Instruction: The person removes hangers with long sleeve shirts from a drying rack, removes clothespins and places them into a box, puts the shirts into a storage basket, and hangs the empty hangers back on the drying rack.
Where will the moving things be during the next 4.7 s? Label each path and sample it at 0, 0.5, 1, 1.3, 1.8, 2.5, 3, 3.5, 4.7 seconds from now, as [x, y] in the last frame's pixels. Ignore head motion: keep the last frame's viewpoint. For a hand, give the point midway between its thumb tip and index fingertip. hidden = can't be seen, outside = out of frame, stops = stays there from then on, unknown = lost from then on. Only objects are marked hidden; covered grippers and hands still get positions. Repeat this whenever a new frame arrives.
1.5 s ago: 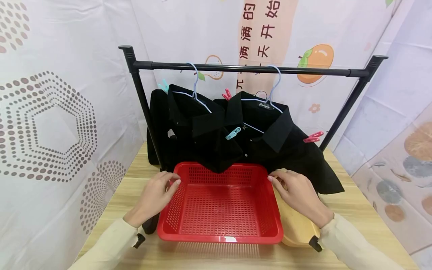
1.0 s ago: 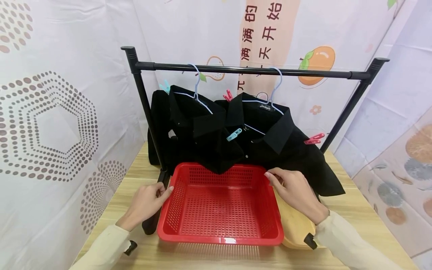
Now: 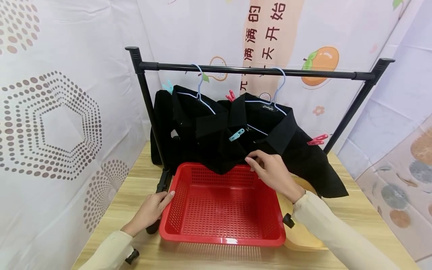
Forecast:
black collared shirt: [196, 136] [196, 136] [197, 137] [197, 137] [198, 134] [222, 127] [232, 130] [239, 131] [242, 162]
light blue hanger: [198, 96] [198, 96] [199, 96] [199, 96] [200, 91] [237, 78] [247, 82] [258, 84] [249, 126]
turquoise clothespin: [236, 135] [236, 135] [236, 135] [235, 135] [244, 125] [284, 121] [299, 125] [315, 129] [311, 161]
turquoise clothespin: [169, 88] [169, 88] [169, 88] [169, 88] [166, 88] [196, 77] [200, 81] [204, 83] [191, 130]
right hand: [246, 162] [238, 153] [236, 150] [235, 148] [245, 140] [282, 132] [300, 137] [316, 140] [312, 177]

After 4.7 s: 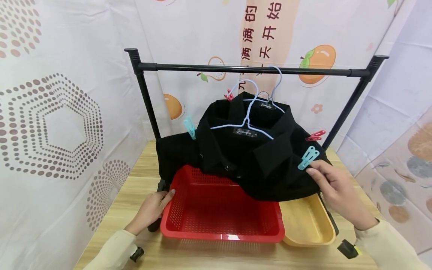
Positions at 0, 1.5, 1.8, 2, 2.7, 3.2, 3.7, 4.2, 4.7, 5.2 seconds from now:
black collared shirt: [240, 159] [220, 189] [221, 189] [221, 190] stops
light blue hanger: [246, 124] [228, 171] [228, 172] [227, 173] [225, 173] [223, 176] stops
turquoise clothespin: [308, 157] [277, 192] [277, 193] [276, 193] [276, 192] [275, 193] stops
turquoise clothespin: [190, 128] [186, 179] [186, 181] [185, 181] [183, 182] [179, 189] stops
right hand: [309, 173] [284, 207] [282, 207] [281, 208] [279, 206] [278, 206] [277, 194] stops

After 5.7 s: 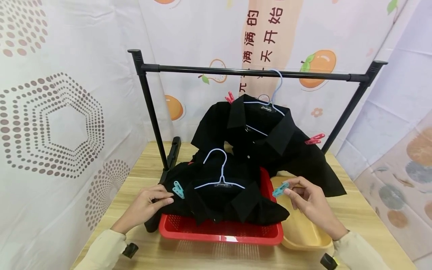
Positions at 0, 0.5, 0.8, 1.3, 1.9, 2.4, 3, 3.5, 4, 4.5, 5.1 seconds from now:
turquoise clothespin: [280, 191] [283, 192] [286, 192] [289, 192] [296, 191] [299, 193] [301, 193] [301, 195] [300, 195] [300, 195] [300, 210]
right hand: [285, 192] [287, 192] [289, 192] [292, 193] [298, 193] [302, 192] [303, 193] [302, 196] [302, 193] [300, 191] [293, 190]

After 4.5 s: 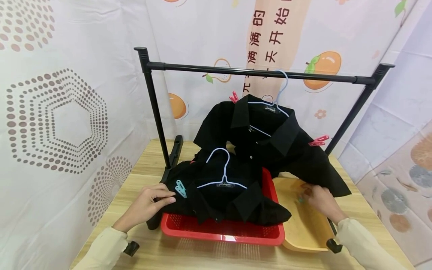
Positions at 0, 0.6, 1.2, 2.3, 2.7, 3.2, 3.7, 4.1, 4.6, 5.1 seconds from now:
black collared shirt: [221, 194] [221, 194] [221, 194] [220, 194] [219, 194] [214, 195] [211, 203] [210, 203] [210, 208] [216, 196]
light blue hanger: [224, 180] [225, 180] [225, 180] [224, 180] [225, 180] [225, 174] [225, 168] [225, 172] [226, 179] [226, 181]
turquoise clothespin: [303, 197] [303, 212] stops
right hand: [302, 193] [295, 191] [283, 188] [250, 189] [234, 191] [216, 192] [196, 194] [184, 190] [180, 193] [175, 198]

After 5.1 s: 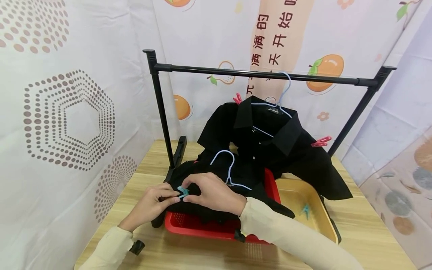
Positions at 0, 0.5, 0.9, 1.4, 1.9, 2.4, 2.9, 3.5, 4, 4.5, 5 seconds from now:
light blue hanger: [229, 180] [229, 180] [228, 180] [228, 179] [229, 179] [228, 173] [228, 171] [228, 171] [228, 176] [228, 181] [227, 181]
turquoise clothespin: [183, 192] [184, 192] [184, 191] [184, 194] [185, 188] [192, 189] [199, 190] [211, 189] [222, 189] [232, 189] [245, 188]
right hand: [179, 195] [174, 196] [175, 195] [176, 190] [178, 188] [187, 188] [194, 188] [208, 188] [221, 188] [233, 188] [246, 187]

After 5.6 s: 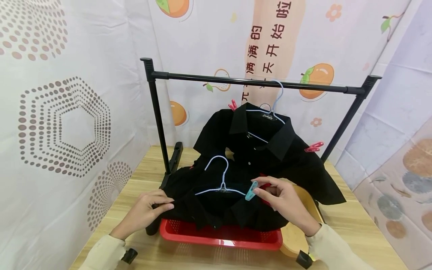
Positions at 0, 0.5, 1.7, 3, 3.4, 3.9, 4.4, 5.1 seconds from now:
turquoise clothespin: [252, 191] [267, 191] [292, 203] [305, 226] [305, 230] [302, 239] stops
right hand: [255, 189] [271, 190] [292, 201] [300, 232] [300, 237] [298, 231] [280, 222] [282, 216]

